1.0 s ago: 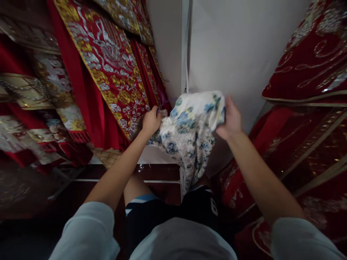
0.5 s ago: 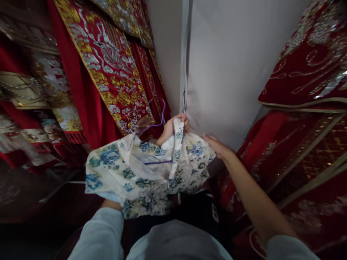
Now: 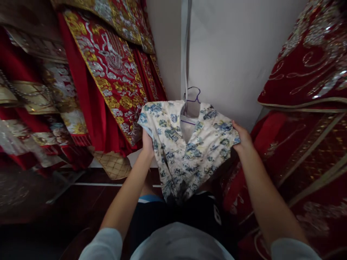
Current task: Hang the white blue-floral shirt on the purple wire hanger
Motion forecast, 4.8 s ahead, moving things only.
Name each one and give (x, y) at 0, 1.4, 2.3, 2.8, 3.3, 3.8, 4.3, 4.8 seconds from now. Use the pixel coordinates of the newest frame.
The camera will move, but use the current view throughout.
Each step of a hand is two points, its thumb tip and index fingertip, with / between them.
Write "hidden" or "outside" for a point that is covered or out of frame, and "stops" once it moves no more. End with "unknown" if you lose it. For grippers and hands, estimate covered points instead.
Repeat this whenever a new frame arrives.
white blue-floral shirt: (184, 150) (178, 155) (180, 149) (181, 147) (187, 156) (188, 175) (196, 172) (179, 164)
purple wire hanger: (191, 114) (186, 126) stops
left hand: (143, 125)/(159, 125) (164, 163)/(155, 157) (185, 154)/(185, 151) (170, 108)/(169, 113) (161, 153)/(162, 155) (188, 154)/(190, 155) (183, 181)/(180, 185) (156, 152)/(157, 150)
right hand: (230, 120)/(227, 123) (187, 164)/(189, 169) (186, 121)/(187, 124) (189, 134)/(191, 139) (201, 152)/(202, 156) (196, 150)/(184, 158) (199, 145)/(202, 147) (197, 132)/(202, 139)

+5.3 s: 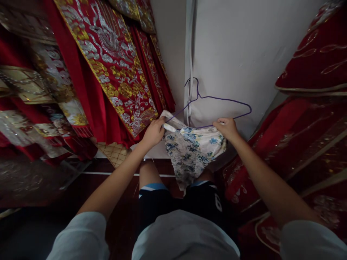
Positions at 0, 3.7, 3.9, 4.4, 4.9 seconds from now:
white blue-floral shirt: (190, 149) (180, 145) (178, 145) (175, 145) (184, 142)
purple wire hanger: (203, 113) (189, 113) stops
right hand: (214, 123)/(218, 128) (191, 154)/(193, 157) (186, 151)/(187, 155) (195, 154)/(200, 158) (194, 143)/(196, 148)

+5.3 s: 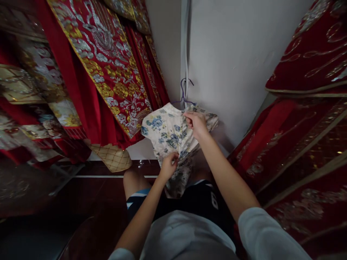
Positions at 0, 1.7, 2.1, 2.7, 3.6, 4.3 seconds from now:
white blue-floral shirt: (178, 143) (184, 153) (184, 166) (191, 166) (180, 151) (179, 149)
purple wire hanger: (184, 105) (184, 105) (184, 105) (184, 105) (189, 114) (187, 112)
left hand: (180, 159)/(180, 158) (159, 152)/(158, 151) (179, 144)/(181, 147) (178, 173)/(170, 178) (162, 123)/(160, 127) (164, 111)/(166, 113)
right hand: (184, 111)/(187, 115) (189, 149)/(191, 153) (192, 146)/(192, 151) (196, 147)/(196, 144) (192, 127)/(196, 132) (209, 126)/(222, 108)

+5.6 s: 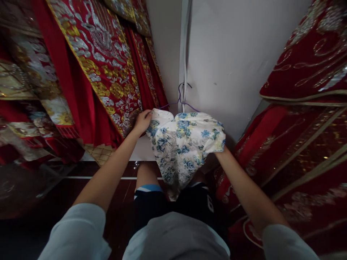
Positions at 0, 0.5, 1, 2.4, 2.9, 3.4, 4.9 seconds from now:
white blue-floral shirt: (182, 146) (186, 144) (191, 134) (155, 184) (186, 142) (185, 147) (180, 144)
purple wire hanger: (182, 110) (181, 110) (180, 104) hidden (195, 107) (186, 116) (188, 112)
left hand: (151, 114)/(153, 112) (151, 122)/(152, 120) (152, 124)/(152, 127) unknown

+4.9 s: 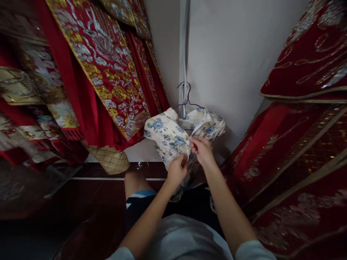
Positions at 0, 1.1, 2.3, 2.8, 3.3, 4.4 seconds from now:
white blue-floral shirt: (182, 144) (183, 145) (181, 147) (192, 142) (190, 172) (196, 167)
left hand: (185, 166)/(186, 166) (181, 149)/(183, 149) (147, 132)/(148, 128) unknown
right hand: (189, 137)/(191, 141) (185, 115)/(187, 118) (189, 150)/(192, 155) (202, 151)/(203, 155) (186, 176)/(185, 165) (212, 127)/(216, 133)

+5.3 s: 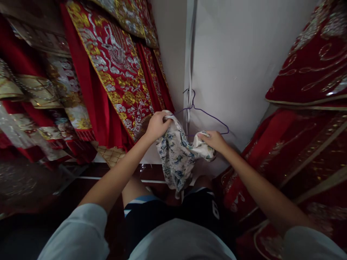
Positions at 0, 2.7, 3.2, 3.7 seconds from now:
right hand: (199, 134)/(202, 139) (193, 190)/(186, 172) (193, 156)/(199, 156) (190, 155)/(190, 162)

